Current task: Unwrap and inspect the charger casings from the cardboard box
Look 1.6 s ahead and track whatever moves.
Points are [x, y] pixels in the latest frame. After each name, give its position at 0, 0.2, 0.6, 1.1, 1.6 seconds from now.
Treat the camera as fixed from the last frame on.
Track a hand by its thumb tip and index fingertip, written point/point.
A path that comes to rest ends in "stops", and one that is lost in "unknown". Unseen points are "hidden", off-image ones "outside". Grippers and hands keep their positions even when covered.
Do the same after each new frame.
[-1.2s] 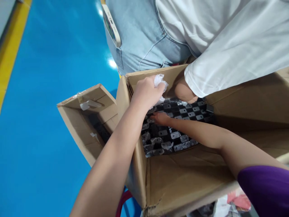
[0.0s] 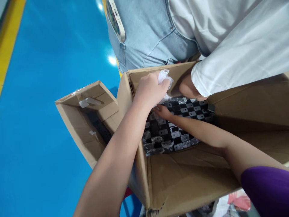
right hand: [154, 109]/[153, 109] [153, 108]/[151, 107] [153, 106]/[152, 106] [146, 124]/[147, 124] [146, 125]/[147, 127]

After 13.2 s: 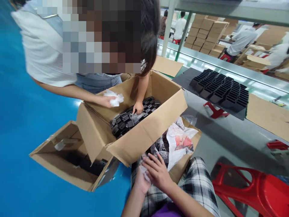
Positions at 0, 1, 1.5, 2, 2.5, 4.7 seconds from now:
crumpled wad of white plastic film: [145, 173] [130, 144] [126, 141] [135, 110] [131, 103] [130, 103]
left hand: [145, 159]/[150, 154] [128, 137]/[132, 137] [127, 134]/[129, 140] [134, 109]/[136, 114] [130, 101]/[132, 100] [133, 106]/[132, 105]
right hand: [146, 172]/[141, 165] [162, 109]/[164, 108] [154, 112]/[157, 111] [150, 108]/[154, 111] [144, 109]/[149, 111] [139, 99]/[137, 101]

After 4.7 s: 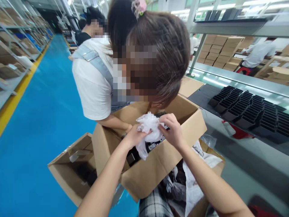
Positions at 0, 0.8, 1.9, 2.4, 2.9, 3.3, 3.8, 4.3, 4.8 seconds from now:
crumpled wad of white plastic film: [149, 128] [139, 185] [134, 181] [135, 180] [145, 170] [142, 176] [139, 175] [141, 172] [142, 174]
left hand: [152, 131]/[150, 128] [134, 195]/[138, 190] [128, 165]/[128, 169] unknown
right hand: [159, 125]/[157, 126] [147, 191]/[146, 176] [135, 192]/[136, 174] outside/[136, 182] [150, 181]/[153, 178] [150, 182]/[149, 170] [145, 181]/[148, 177] [144, 179]/[148, 175] [149, 173]/[151, 168]

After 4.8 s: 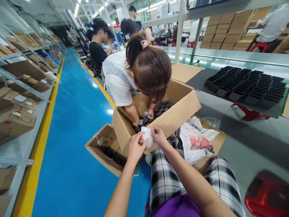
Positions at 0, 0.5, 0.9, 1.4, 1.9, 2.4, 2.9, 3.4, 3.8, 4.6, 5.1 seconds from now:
crumpled wad of white plastic film: [146, 136] [144, 134] [147, 136] [150, 136] [151, 146] [149, 147] [146, 147] [156, 147] [164, 155] [167, 158] [172, 155]
left hand: [147, 140]/[145, 134] [140, 137]/[139, 136] [144, 140]/[144, 139] [142, 141]/[139, 131] [156, 145]/[156, 142] [145, 137]/[151, 140] [140, 134]/[147, 134] [152, 142]/[155, 141] [159, 144]/[163, 141] [163, 148]/[177, 149] [168, 147]/[176, 147]
right hand: [151, 136]/[153, 133] [149, 133]/[151, 129] [146, 139]/[145, 131] [155, 137]/[158, 134] [152, 138]/[155, 137] [150, 143]/[151, 136] [157, 150]/[152, 146] [162, 161]/[158, 164] [169, 158]/[165, 152] [162, 157]/[166, 158] [167, 155]/[166, 152]

